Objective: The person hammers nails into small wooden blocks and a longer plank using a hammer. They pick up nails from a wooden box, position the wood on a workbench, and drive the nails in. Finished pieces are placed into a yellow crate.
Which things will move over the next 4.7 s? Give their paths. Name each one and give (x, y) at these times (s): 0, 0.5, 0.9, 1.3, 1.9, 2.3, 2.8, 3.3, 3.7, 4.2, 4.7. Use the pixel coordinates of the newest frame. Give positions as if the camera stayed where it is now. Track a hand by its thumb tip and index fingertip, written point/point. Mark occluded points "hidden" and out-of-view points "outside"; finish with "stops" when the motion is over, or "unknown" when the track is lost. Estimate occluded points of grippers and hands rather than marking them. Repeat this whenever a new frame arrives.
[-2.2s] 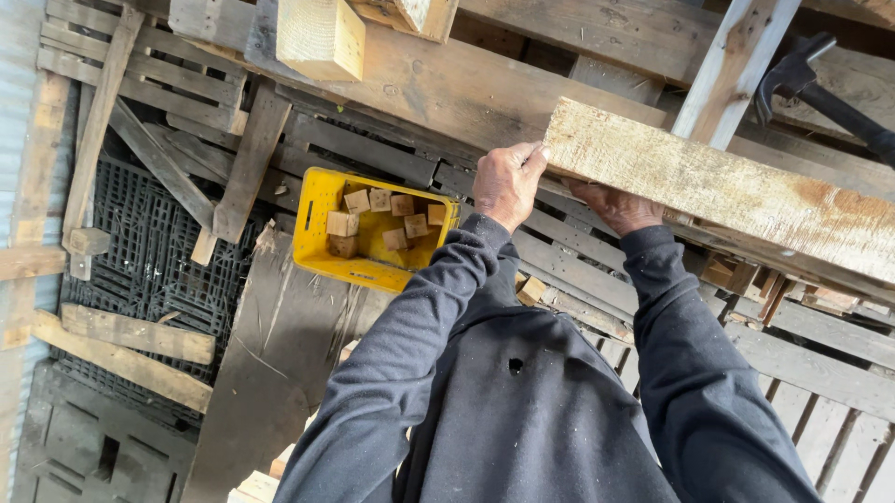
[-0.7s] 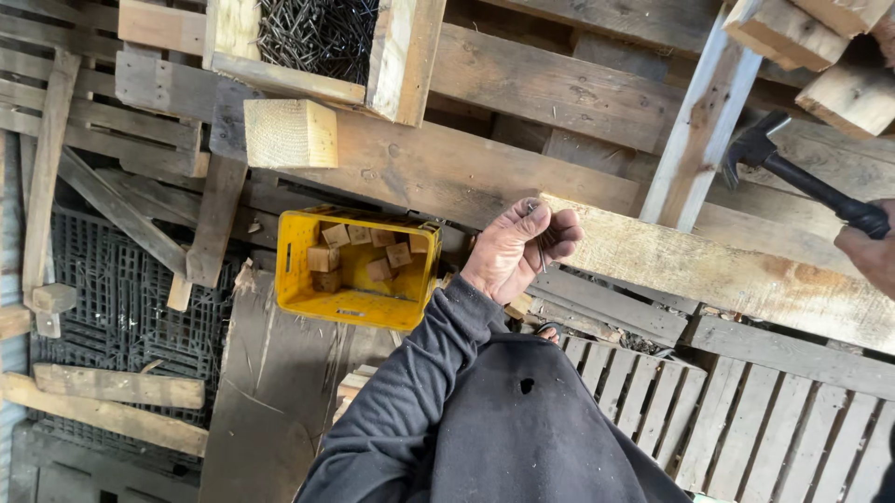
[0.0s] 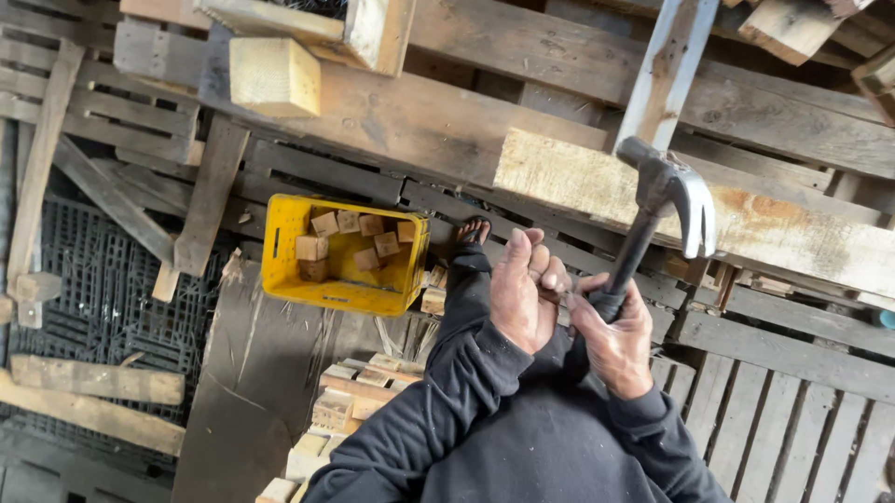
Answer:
long pale plank with blocks: (706, 212) (706, 212) (706, 212) (706, 212) (706, 212) (706, 212) (710, 205) (705, 200) stops
claw hammer with black grip: (638, 240) (617, 251) (625, 264) (619, 258) (609, 235) (600, 230) (635, 218) (641, 212) (882, 326) outside (815, 263)
handful of nails: (554, 291) (563, 299) (540, 155) (538, 163) (549, 163) hidden hidden hidden hidden hidden hidden
left hand: (512, 232)/(536, 239) (564, 302)/(566, 291) (548, 161)/(543, 157) (544, 168)/(539, 164) (553, 167)/(544, 166) (556, 164)/(547, 166) (492, 87)/(488, 94) (486, 93)/(489, 107) (488, 99)/(467, 102) (477, 102)/(481, 104) (479, 92)/(477, 102)
right hand: (575, 299)/(590, 286) (575, 309)/(588, 298) (589, 330)/(598, 301) (602, 315)/(599, 313) (608, 292)/(607, 299) (606, 283)/(610, 296) (627, 263)/(620, 284) (634, 264)/(631, 260) (856, 285)/(776, 274) (809, 296)/(754, 272) (649, 250)/(642, 247)

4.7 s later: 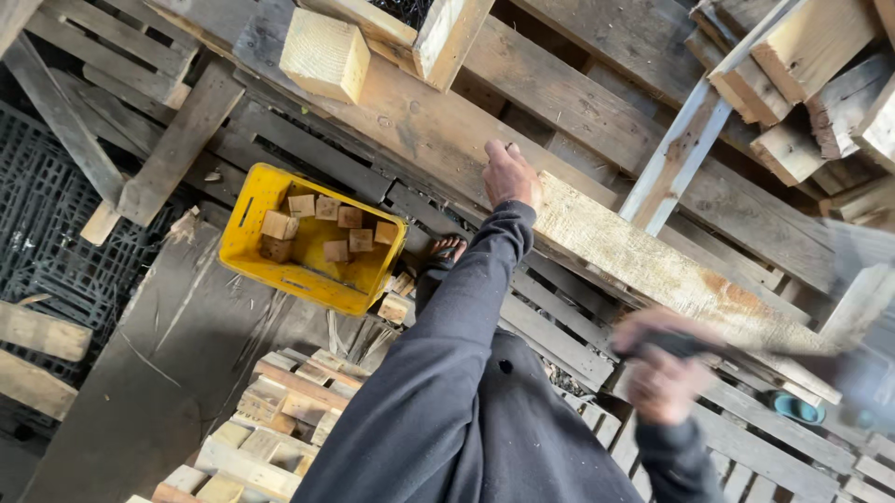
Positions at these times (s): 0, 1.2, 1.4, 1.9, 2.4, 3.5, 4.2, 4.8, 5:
claw hammer with black grip: (776, 363) (616, 321) (607, 309) (640, 323) (702, 381) (641, 265) (565, 292) (571, 108) (580, 108)
handful of nails: hidden (537, 216) (540, 218) hidden hidden hidden hidden hidden (427, 153)
left hand: (512, 137)/(507, 145) (543, 222)/(543, 213) (544, 222)/(544, 214) (509, 239)/(511, 167) (524, 237)/(543, 163) (526, 238)/(544, 164) (518, 236)/(535, 163) (447, 204)/(455, 215) (415, 131)/(429, 135)
right hand: (640, 319)/(631, 313) (593, 364)/(585, 367) (582, 347)/(581, 348) (607, 351)/(599, 344) (611, 333)/(607, 332) (637, 318)/(623, 339) (564, 329)/(557, 339) (580, 147)/(602, 121) (601, 184)/(619, 159)

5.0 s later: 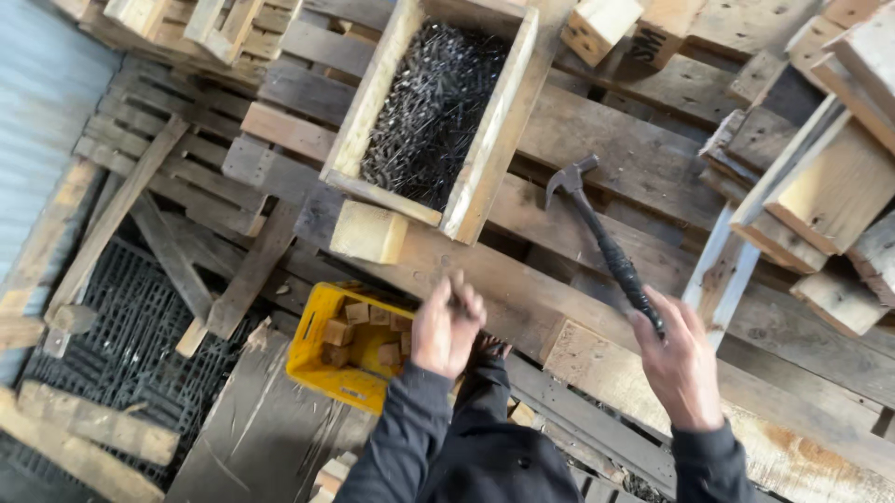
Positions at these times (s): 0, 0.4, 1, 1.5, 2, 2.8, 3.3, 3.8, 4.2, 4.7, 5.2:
long pale plank with blocks: (748, 430) (748, 430) (748, 430) (784, 468) outside outside outside outside outside outside outside
handful of nails: (457, 300) (424, 154) hidden hidden hidden hidden hidden hidden hidden hidden hidden
left hand: (445, 282)/(457, 284) (397, 104)/(423, 123) (494, 205)/(478, 172) (639, 368)/(627, 336) (636, 435)/(623, 415) outside outside outside outside outside outside
right hand: (631, 324)/(647, 296) (627, 362)/(637, 345) (631, 372)/(641, 353) (649, 494)/(637, 482) outside/(733, 496) outside outside outside outside outside outside

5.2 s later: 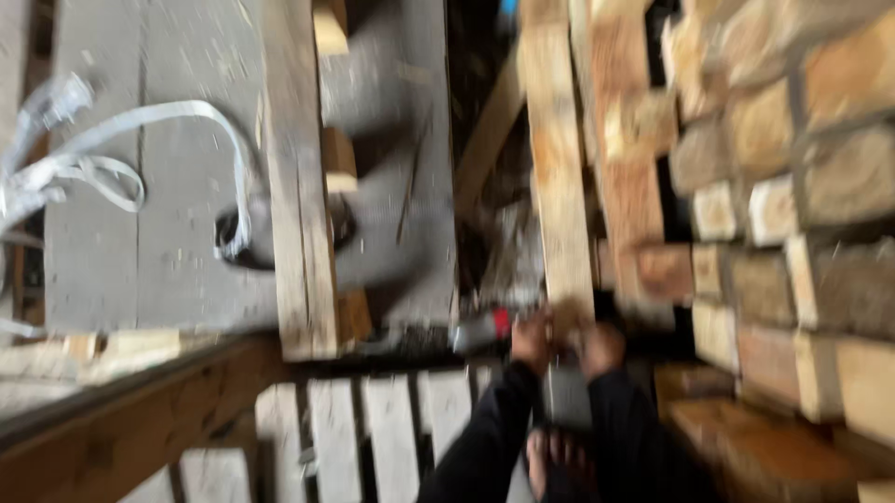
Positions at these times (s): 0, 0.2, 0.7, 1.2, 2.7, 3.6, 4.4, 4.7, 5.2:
long pale plank with blocks: (557, 168) (564, 169) (568, 176) (659, 151) hidden hidden hidden hidden hidden
left hand: (560, 313)/(564, 304) (560, 304)/(564, 298) (552, 343)/(530, 322) outside unknown
right hand: (583, 303)/(578, 304) (591, 301)/(588, 298) (576, 304)/(601, 288) outside unknown

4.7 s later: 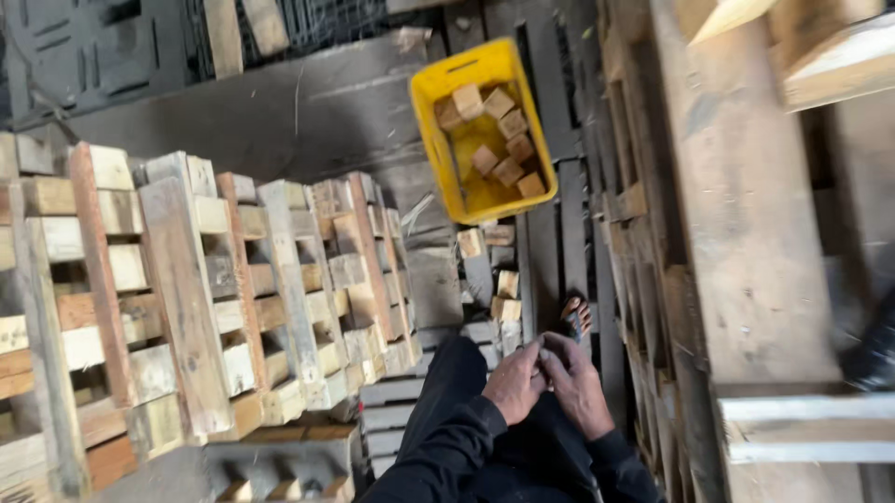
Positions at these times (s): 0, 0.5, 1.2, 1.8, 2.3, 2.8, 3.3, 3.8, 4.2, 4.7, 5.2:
claw hammer with black grip: (878, 349) (878, 349) (878, 349) (878, 349) (878, 349) (878, 349) (878, 349) (878, 349) (878, 349) outside outside
speckled wooden block: (530, 184) (530, 184) (525, 211) (493, 215) (682, 367) (800, 478) (757, 446) (772, 444) stops
cracked pale wooden block: hidden hidden hidden hidden hidden hidden hidden outside outside (780, 307) (862, 482)
left hand: (546, 372)/(543, 329) (483, 334)/(476, 317) (527, 203)/(544, 191) (464, 200)/(501, 211) (637, 367)/(661, 315) (743, 420)/(731, 367) (733, 346)/(760, 338) outside outside (745, 329)/(730, 256) (763, 484)/(845, 402)
right hand: (544, 350)/(544, 330) (483, 324)/(482, 319) (481, 289)/(481, 287) (509, 235)/(525, 223) (630, 410)/(722, 407) (690, 470)/outside (678, 461)/(790, 453) (672, 438)/(790, 450) outside/(822, 477) (839, 404)/(870, 397) outside

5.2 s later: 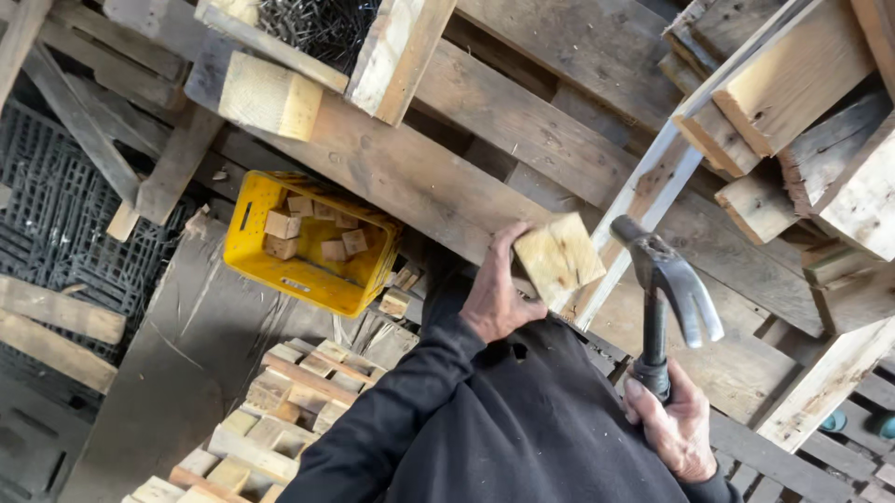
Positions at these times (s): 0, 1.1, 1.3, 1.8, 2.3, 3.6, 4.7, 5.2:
claw hammer with black grip: (654, 319) (611, 302) (790, 396) (821, 362) (844, 382) (696, 286) (710, 327) (710, 327)
cracked pale wooden block: (559, 257) (555, 234) (554, 228) (554, 224) (556, 226) (532, 228) (569, 314) (557, 322)
left hand: (547, 298)/(518, 222) (555, 276)/(521, 213) (554, 268)/(522, 207) (555, 263)/(520, 202) (557, 261)/(523, 207) (532, 280)/(505, 195) (542, 356)/(570, 268) (533, 350)/(553, 279)
right hand: (626, 385)/(628, 374) (637, 348)/(641, 343) (699, 394)/(693, 358) (680, 388)/(671, 377) (713, 406)/(697, 387) (668, 333)/(705, 330) (549, 365)/(585, 272) (563, 367)/(566, 285)

